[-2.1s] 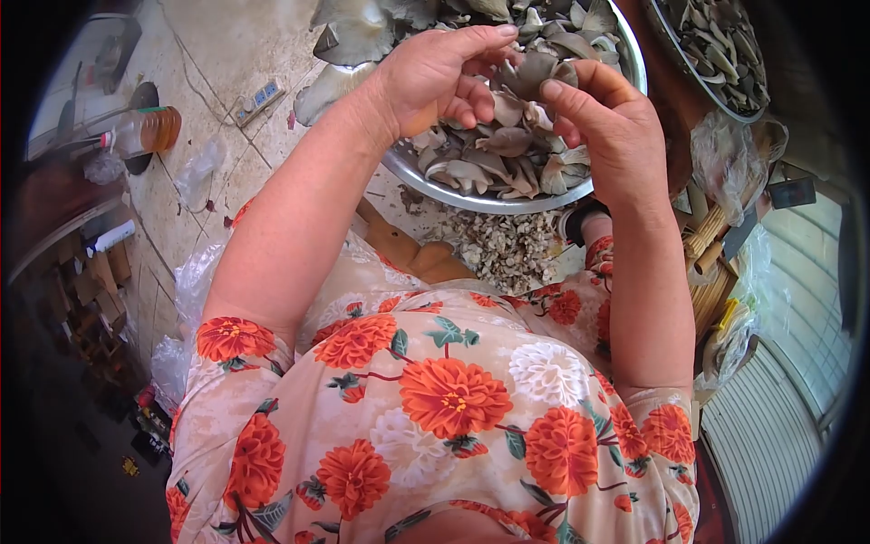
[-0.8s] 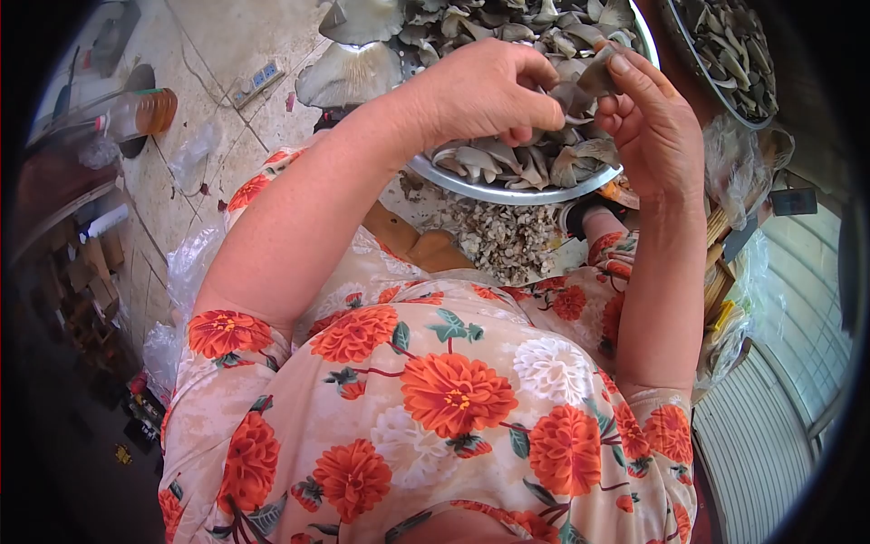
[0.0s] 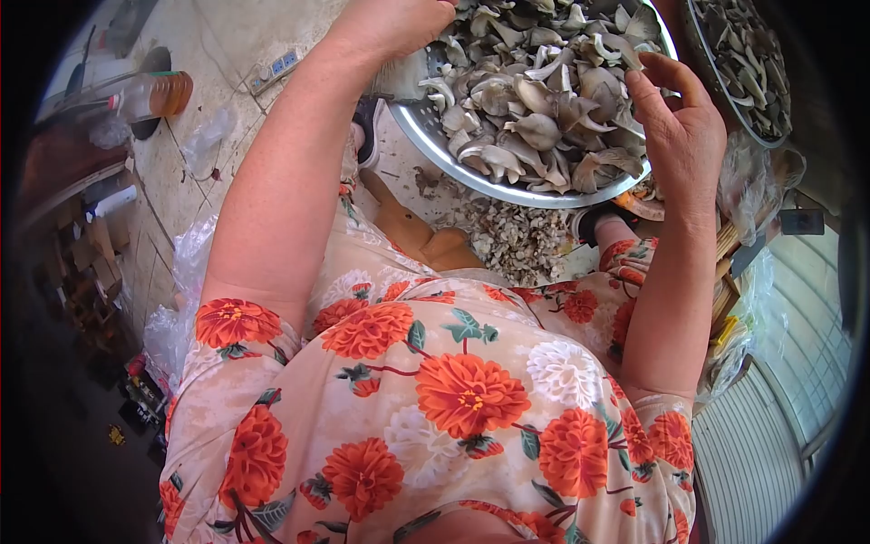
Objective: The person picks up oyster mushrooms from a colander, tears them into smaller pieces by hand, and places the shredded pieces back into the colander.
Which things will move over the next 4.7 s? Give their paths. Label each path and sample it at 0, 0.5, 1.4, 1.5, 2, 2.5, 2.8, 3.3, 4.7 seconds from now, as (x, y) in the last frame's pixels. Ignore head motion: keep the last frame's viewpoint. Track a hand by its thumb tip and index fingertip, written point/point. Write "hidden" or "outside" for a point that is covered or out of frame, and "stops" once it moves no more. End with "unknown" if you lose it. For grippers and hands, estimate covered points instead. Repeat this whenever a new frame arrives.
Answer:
small grey oyster mushroom: hidden hidden (524, 47) (543, 54) (561, 80) (560, 84) (553, 59) (554, 74) hidden
left hand: (448, 12)/(451, 9) (364, 34)/(345, 24) (528, 35)/(536, 37) (547, 31)/(554, 29) (579, 62)/(576, 44) (564, 97)/(576, 59) (549, 42)/(562, 23) (565, 71)/(565, 48) (451, 81)/(458, 80)
right hand: (631, 75)/(645, 64) (615, 82)/(624, 62) (607, 111)/(608, 88) (606, 111)/(609, 88) (593, 88)/(590, 88) (580, 82)/(575, 86) (632, 63)/(614, 59) (568, 86)/(565, 84) (478, 258)/(470, 234)

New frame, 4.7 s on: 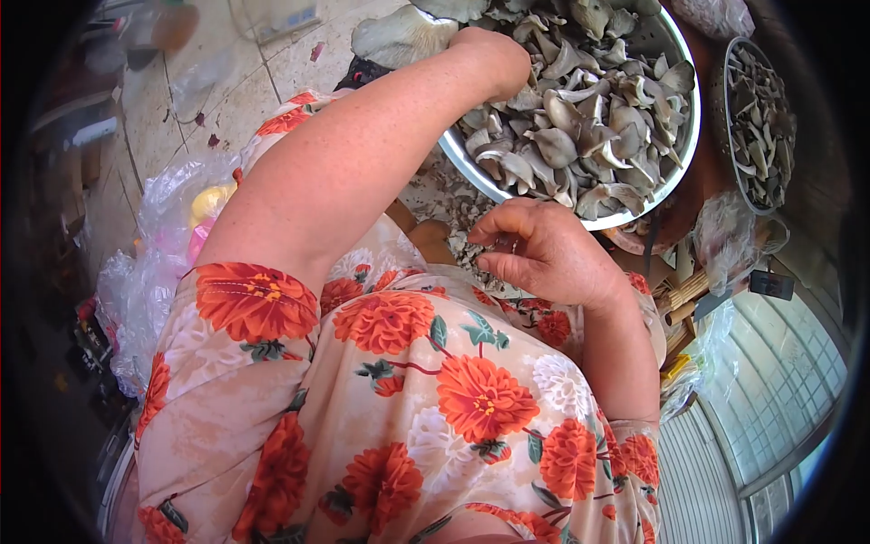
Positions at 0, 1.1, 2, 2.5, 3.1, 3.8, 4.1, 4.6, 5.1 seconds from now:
round grey-brown oyster mushroom: hidden (620, 81) (659, 126) (638, 134) (632, 139) (608, 127) (604, 133) (613, 130) (614, 92)
left hand: (488, 80)/(493, 81) (614, 67)/(628, 60) (651, 115)/(650, 92) (643, 140)/(635, 114) (638, 147)/(634, 127) (642, 100)/(635, 108) (641, 126)/(627, 118) (647, 114)/(639, 117) (628, 60)/(631, 71)
right hand: (489, 263)/(484, 238) (565, 184)/(544, 175) (672, 141)/(657, 130) (670, 138)/(652, 135) (659, 135)/(644, 134) (677, 123)/(654, 117) (676, 120)/(649, 112) (652, 128)/(637, 125) (682, 127)/(664, 121)

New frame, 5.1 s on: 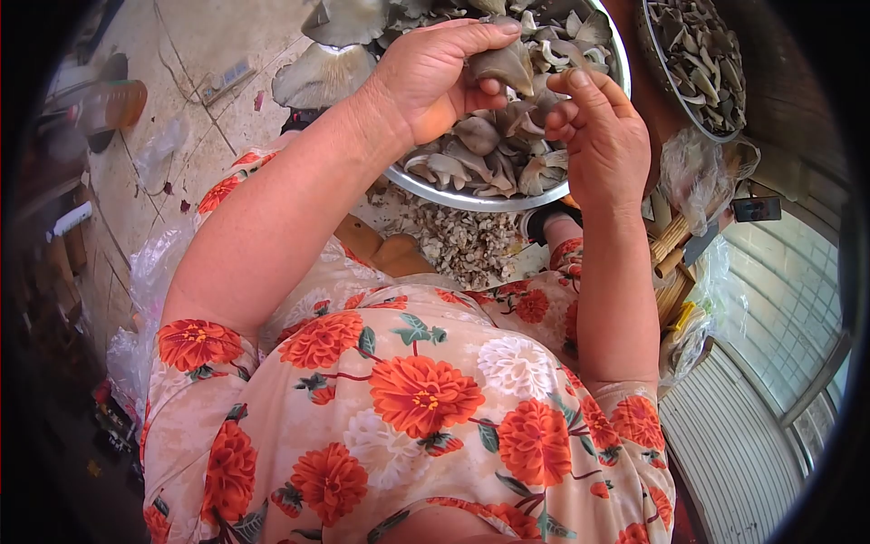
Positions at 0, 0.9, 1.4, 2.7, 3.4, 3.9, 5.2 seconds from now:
large fan-shaped oyster mushroom: (322, 75) (322, 75) (322, 75) (322, 75) (349, 84) (461, 89) (502, 113)
left hand: (503, 26)/(513, 36) (499, 21)/(495, 19) (524, 39)/(511, 33) (316, 49)/(287, 27) (343, 82)/(328, 59) (432, 113)/(447, 71) (529, 71)/(505, 42)
right hand: (581, 73)/(566, 73) (534, 94)/(520, 82) (536, 94)/(523, 90) (428, 256)/(429, 239) (445, 251)/(440, 230) (510, 101)/(501, 104) (573, 91)/(573, 86)

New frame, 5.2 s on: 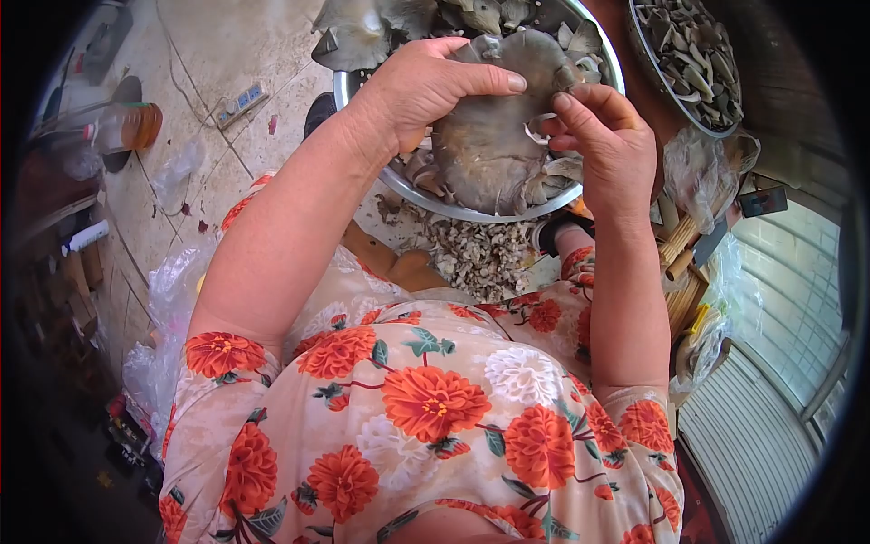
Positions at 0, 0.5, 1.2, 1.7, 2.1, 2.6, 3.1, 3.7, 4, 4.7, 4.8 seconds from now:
large fan-shaped oyster mushroom: (495, 125) (481, 102) (469, 106) (490, 113) (489, 90) (505, 106) (483, 145) (465, 166) (466, 172) stops
left hand: (519, 85)/(498, 59) (487, 42)/(487, 31) (489, 67)/(472, 18) (466, 82)/(468, 25) (470, 63)/(469, 19) (504, 59)/(488, 34) (527, 108)/(514, 78) (515, 118)/(526, 98) (514, 122)/(530, 102) (528, 147)/(519, 100) (531, 145)/(527, 99)
right hand: (562, 99)/(563, 95) (603, 100)/(593, 91) (514, 140)/(516, 149) (522, 165)/(521, 177) (497, 275)/(480, 262) (548, 182)/(549, 177) (571, 113)/(557, 98) (555, 127)/(550, 120) (562, 134)/(551, 122) (537, 121)/(540, 110) (535, 119)/(540, 111)

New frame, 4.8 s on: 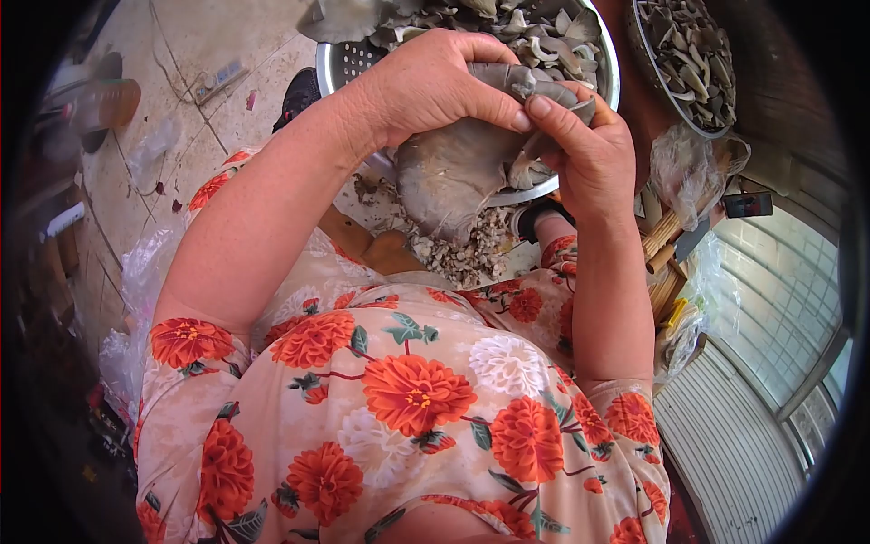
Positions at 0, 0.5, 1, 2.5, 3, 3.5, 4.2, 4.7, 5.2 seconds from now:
large fan-shaped oyster mushroom: (459, 156) (439, 135) (444, 162) (498, 138) (488, 135) (484, 136) (469, 151) (492, 139) (501, 126)
left hand: (527, 128)/(524, 81) (506, 79)/(485, 38) (505, 139)/(516, 70) (524, 120)/(527, 88) (521, 109)/(518, 80) (525, 94)/(522, 77) (532, 129)/(538, 53) (519, 117)/(515, 94) (524, 99)/(529, 74)
right hand: (532, 102)/(536, 94) (574, 78)/(566, 76) (508, 100)/(505, 96) (572, 80)/(569, 81) (568, 85)/(558, 82) (563, 83)/(559, 73) (522, 106)/(515, 100) (543, 103)/(538, 99) (600, 86)/(582, 79)

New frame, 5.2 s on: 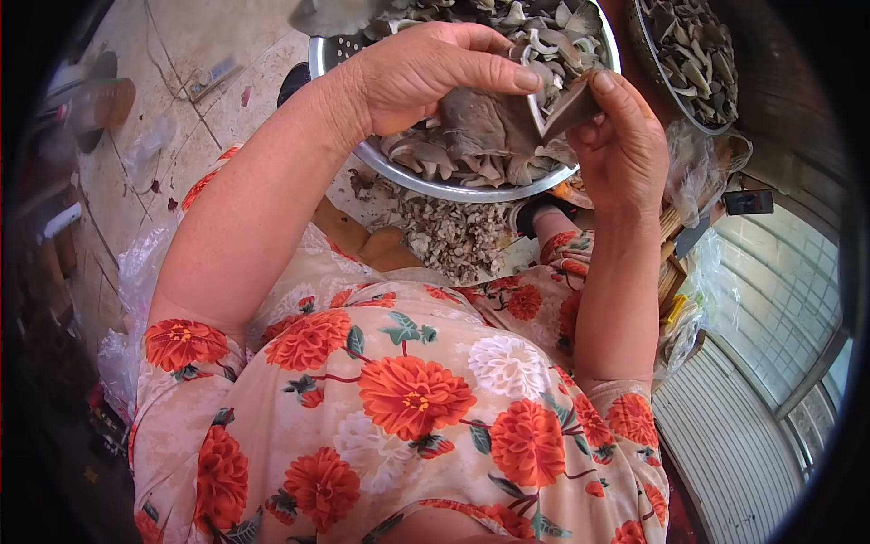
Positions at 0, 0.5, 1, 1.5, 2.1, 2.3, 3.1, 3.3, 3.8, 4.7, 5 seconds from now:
large fan-shaped oyster mushroom: (500, 120) (521, 116) (517, 120) (495, 42) (498, 47) (521, 73) (502, 53) (526, 91) (543, 101) hidden hidden
broad pale grey oyster mushroom: (330, 15) (330, 15) (330, 15) (330, 15) (330, 15) (330, 15) (330, 15) (330, 15) (330, 15) outside outside
left hand: (524, 92)/(529, 67) (505, 128)/(532, 72) (519, 110)/(527, 88) (495, 24)/(493, 12) (493, 35)/(483, 22) (520, 64)/(509, 49) (502, 33)/(501, 20) (533, 91)/(518, 49) (533, 101)/(516, 80) (404, 22)/outside outside
right hand: (603, 79)/(584, 72) (542, 93)/(540, 84) (540, 104)/(538, 79) (612, 73)/(602, 67) (567, 75)/(583, 58) (553, 79)/(551, 68) (630, 73)/(617, 66) (560, 80)/(548, 76) (552, 78)/(544, 76) (503, 94)/(521, 70) (501, 97)/(507, 77)

